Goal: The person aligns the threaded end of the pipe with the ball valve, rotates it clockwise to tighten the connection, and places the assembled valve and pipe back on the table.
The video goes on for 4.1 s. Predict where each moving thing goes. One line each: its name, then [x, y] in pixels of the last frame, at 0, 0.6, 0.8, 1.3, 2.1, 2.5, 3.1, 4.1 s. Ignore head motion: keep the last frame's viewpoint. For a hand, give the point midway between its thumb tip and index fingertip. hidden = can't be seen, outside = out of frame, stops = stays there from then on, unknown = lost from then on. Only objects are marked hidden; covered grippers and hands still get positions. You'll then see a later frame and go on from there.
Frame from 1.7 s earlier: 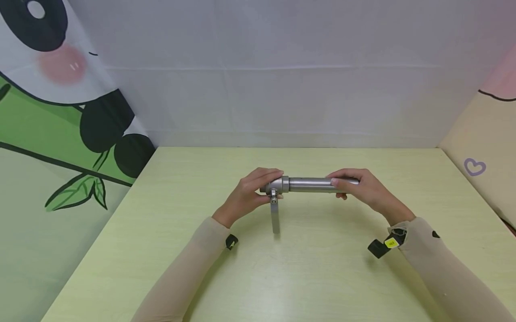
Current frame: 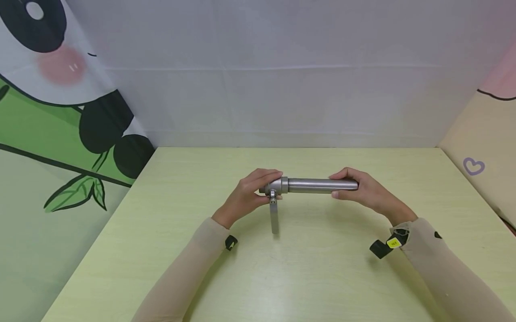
metal ball valve with lever handle: [273, 188] [274, 188] [274, 188] [273, 189] [273, 188] [276, 185] [284, 175] [275, 176]
silver steel pipe: [323, 186] [324, 186] [324, 186] [322, 188] [323, 186] [325, 183] [330, 170] [321, 171]
right hand: [323, 188] [324, 184] [325, 184] [324, 185] [324, 189] [325, 186] [330, 171] [320, 172]

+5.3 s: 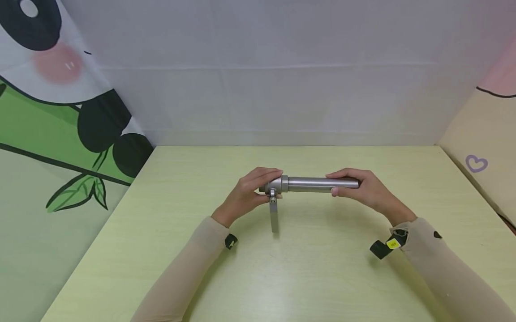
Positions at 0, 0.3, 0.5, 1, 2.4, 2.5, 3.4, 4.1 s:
right hand: [323, 184] [323, 184] [323, 181] [324, 173] [329, 183] [329, 183] [329, 181] [326, 176]

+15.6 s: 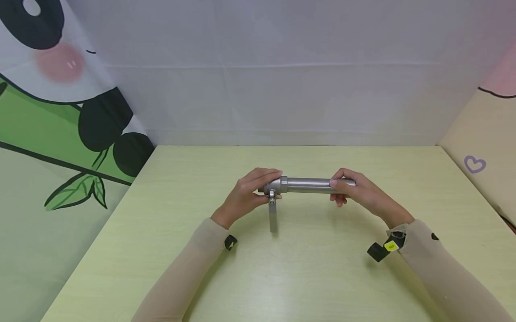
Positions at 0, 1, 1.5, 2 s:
right hand: [324, 186] [321, 192] [315, 193] unknown

